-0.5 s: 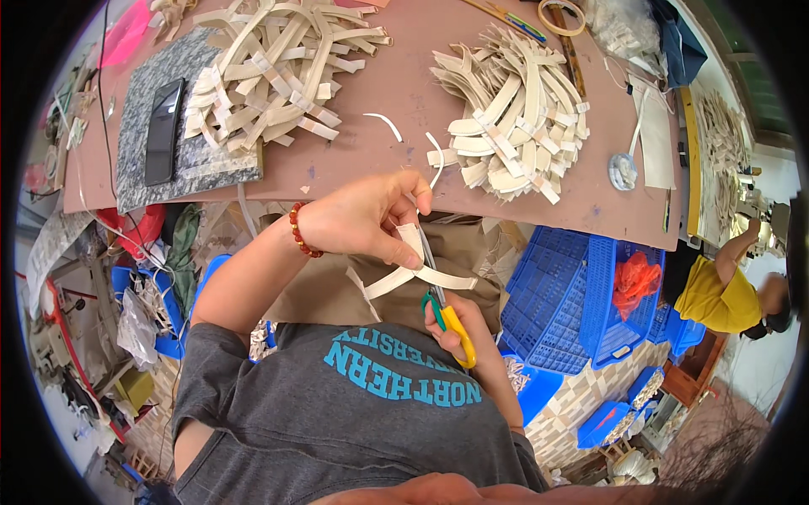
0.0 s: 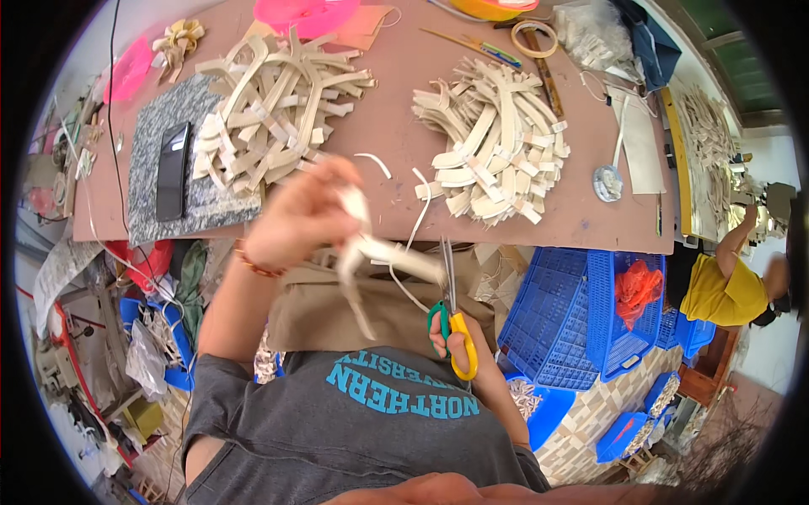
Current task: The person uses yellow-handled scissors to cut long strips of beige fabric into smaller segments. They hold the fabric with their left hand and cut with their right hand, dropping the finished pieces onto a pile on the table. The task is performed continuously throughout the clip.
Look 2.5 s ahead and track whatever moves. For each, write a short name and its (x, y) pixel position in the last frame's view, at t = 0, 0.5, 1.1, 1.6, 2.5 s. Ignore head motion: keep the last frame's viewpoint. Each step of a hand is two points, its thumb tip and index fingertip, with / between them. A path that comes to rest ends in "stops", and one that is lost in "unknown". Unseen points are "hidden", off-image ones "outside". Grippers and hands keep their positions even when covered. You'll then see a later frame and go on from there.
yellow and green handled scissors: (451, 318) (455, 311) (456, 305) (457, 311) (431, 314)
beige Y-shaped fabric piece: hidden hidden (478, 147) (461, 154) (396, 206)
left hand: (355, 227)/(360, 185) (455, 152)/(454, 133) (477, 174)/(457, 160) (456, 183)/(450, 170) (402, 227)/(392, 192)
right hand: (442, 331)/(437, 332) (448, 319)/(438, 323) (448, 315)/(439, 316) (450, 324)/(438, 322) (420, 335)/(420, 338)

